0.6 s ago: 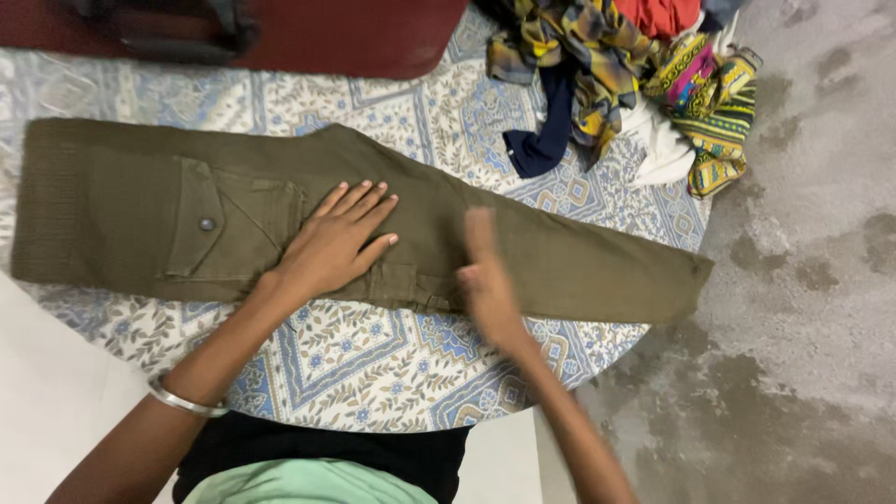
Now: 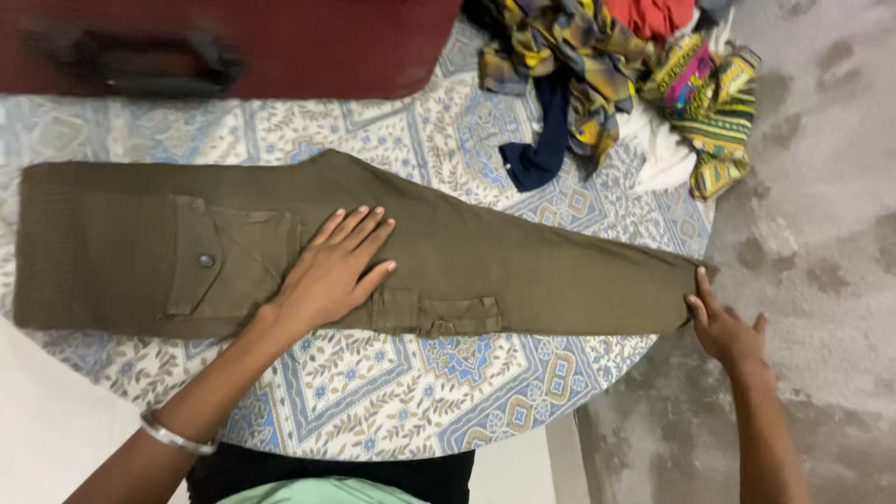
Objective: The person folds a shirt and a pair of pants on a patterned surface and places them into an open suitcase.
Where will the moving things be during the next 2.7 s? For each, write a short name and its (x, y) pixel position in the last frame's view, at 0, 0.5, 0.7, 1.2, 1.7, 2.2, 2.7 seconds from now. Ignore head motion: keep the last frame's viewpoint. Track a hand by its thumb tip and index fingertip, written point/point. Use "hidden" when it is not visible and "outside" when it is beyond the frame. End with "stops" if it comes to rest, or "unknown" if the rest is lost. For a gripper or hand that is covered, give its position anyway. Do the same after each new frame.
left hand: (389, 261)/(385, 214) (387, 264)/(383, 221) (384, 271)/(382, 224) (338, 257)/(325, 209) (376, 299)/(346, 232) (322, 312)/(275, 222) (337, 304)/(287, 216)
right hand: (686, 293)/(703, 267) (491, 274)/(491, 235) (414, 310)/(396, 268) (424, 281)/(413, 240) (408, 280)/(422, 234) (528, 273)/(549, 229) (703, 297)/(690, 309)

